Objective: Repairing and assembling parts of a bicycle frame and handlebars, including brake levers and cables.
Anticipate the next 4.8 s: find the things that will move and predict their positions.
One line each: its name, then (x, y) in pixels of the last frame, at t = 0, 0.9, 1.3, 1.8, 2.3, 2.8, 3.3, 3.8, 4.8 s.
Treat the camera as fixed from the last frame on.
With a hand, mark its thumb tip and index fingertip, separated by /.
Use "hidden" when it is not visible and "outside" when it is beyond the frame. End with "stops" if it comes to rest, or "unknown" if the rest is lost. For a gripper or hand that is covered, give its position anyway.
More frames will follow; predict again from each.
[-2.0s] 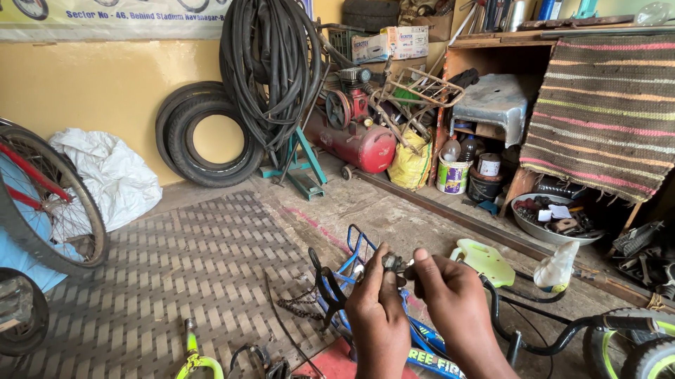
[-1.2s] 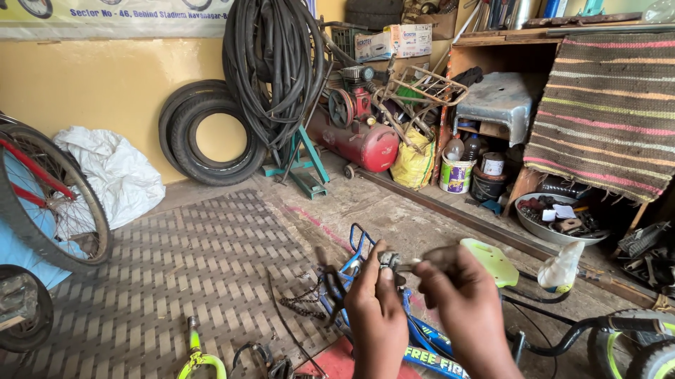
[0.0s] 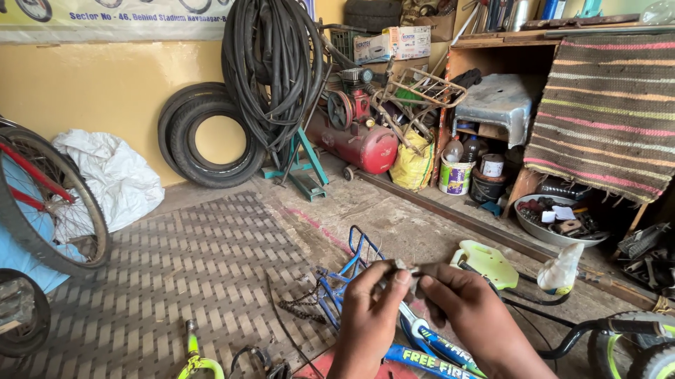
black caliper brake: (388, 278) (398, 284) (399, 284) (400, 284) (404, 287) (404, 286) (403, 288) (404, 288) (227, 293)
small silver wrench: (411, 318) hidden hidden hidden hidden hidden hidden hidden (247, 315)
left hand: (407, 273)/(413, 276) (414, 284)/(411, 279) (414, 284)/(412, 285) (417, 284)/(413, 285) (421, 287)/(418, 287) (419, 287)/(415, 288) (419, 288)/(415, 288) (421, 288)/(420, 293) (246, 287)/(242, 277)
right hand: (426, 281)/(423, 293) (426, 292)/(423, 282) (457, 272)/(443, 273) (441, 294)/(433, 280) (435, 291)/(434, 297) (432, 290)/(436, 296) (432, 292)/(436, 296) (432, 291)/(432, 292) (321, 367)/(330, 369)

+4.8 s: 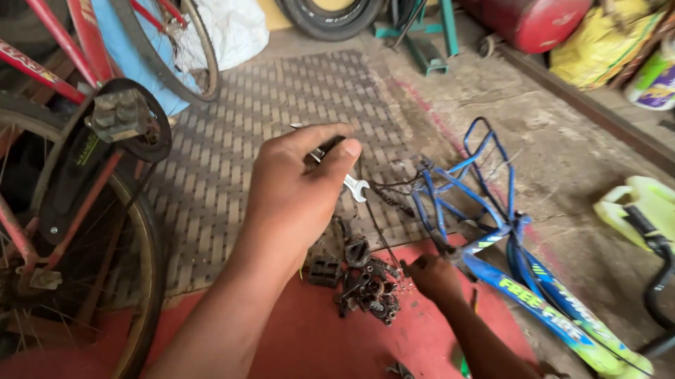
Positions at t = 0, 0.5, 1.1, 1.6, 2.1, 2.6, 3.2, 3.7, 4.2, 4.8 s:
black caliper brake: (329, 147) (336, 163) (466, 185) (534, 223) (558, 217) (567, 197) (563, 102) (576, 75) (602, 62) outside
small silver wrench: (349, 182) (359, 190) (487, 167) (614, 217) (618, 218) (634, 193) outside (643, 159) outside outside
left hand: (355, 145)/(351, 132) (358, 157)/(361, 146) (462, 120)/(478, 90) (505, 112)/(531, 106) (506, 113)/(537, 107) (537, 192)/(546, 148) (491, 128)/(514, 137) (475, 81)/(566, 101) (466, 58)/(644, 54) (554, 105)/(669, 77)
right hand: (406, 264)/(414, 268) (398, 263)/(399, 265) (525, 188)/(510, 195) (595, 225)/(572, 224) (590, 229)/(582, 205) (633, 207)/(610, 210) (626, 186)/(613, 215) (601, 176)/(583, 185) outside outside

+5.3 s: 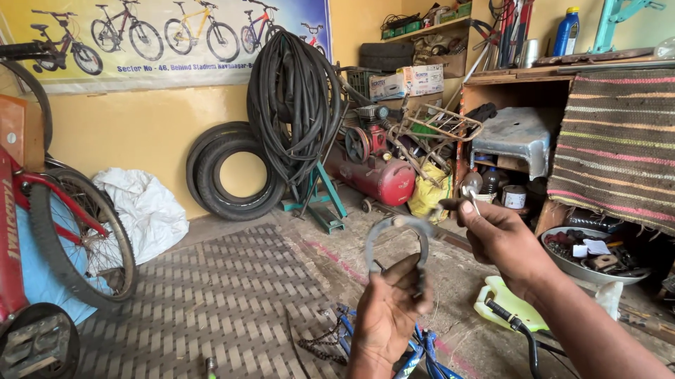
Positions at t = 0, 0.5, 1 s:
black caliper brake: (399, 221) (401, 218) (421, 225)
small silver wrench: (474, 204) (475, 210) (485, 230)
left hand: (365, 272)/(418, 256) (367, 268)/(414, 254) (413, 281)/(418, 249)
right hand: (463, 207)/(445, 217) (476, 219)/(457, 232) (473, 233)/(455, 243)

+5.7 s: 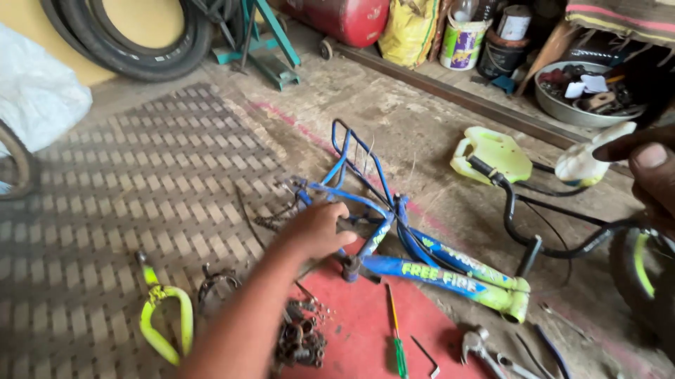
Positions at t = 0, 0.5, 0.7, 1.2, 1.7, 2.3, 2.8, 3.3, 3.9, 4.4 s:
blue and green bicycle frame: (390, 234) (390, 234) (388, 222) (386, 215) (388, 213) (387, 210) (376, 206) (367, 203) stops
left hand: (354, 246)/(344, 223) (311, 205)/(301, 201) (302, 200)/(295, 193) (317, 178)/(299, 182) (399, 206)/(377, 209) (433, 256)/(407, 227) (420, 252)/(400, 227) (420, 239)/(394, 221) stops

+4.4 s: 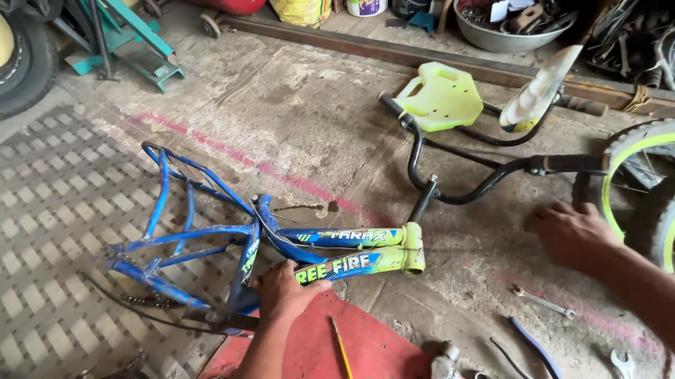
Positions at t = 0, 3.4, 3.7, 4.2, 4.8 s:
blue and green bicycle frame: (256, 247) (184, 327) outside stops
black handlebar with brake levers: (438, 195) (455, 171) hidden outside hidden
left hand: (328, 286)/(295, 267) (346, 322)/(338, 306) (298, 313)/(315, 282) outside unknown
right hand: (541, 235)/(521, 223) outside unknown

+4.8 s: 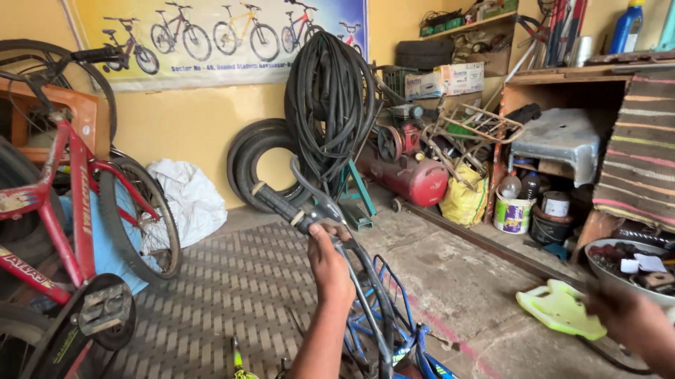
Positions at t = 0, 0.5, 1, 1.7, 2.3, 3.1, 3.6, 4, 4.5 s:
black handlebar with brake levers: (369, 295) (405, 310) (387, 317) (384, 325) (438, 283) (421, 301) (430, 301) (433, 320) (400, 324)
left hand: (313, 227)/(334, 230) (357, 236)/(371, 230) (377, 205)/(363, 212) (336, 208)/(350, 227) (301, 213)/(339, 227) (306, 202)/(329, 220) (326, 211)/(341, 236) (333, 223)/(347, 247) (300, 233)/(306, 247)
right hand: (583, 303)/(583, 302) (401, 268)/(398, 260) (395, 278)/(395, 277) (375, 286)/(370, 290) (375, 287)/(374, 300) (474, 308)/(472, 300) outside outside outside

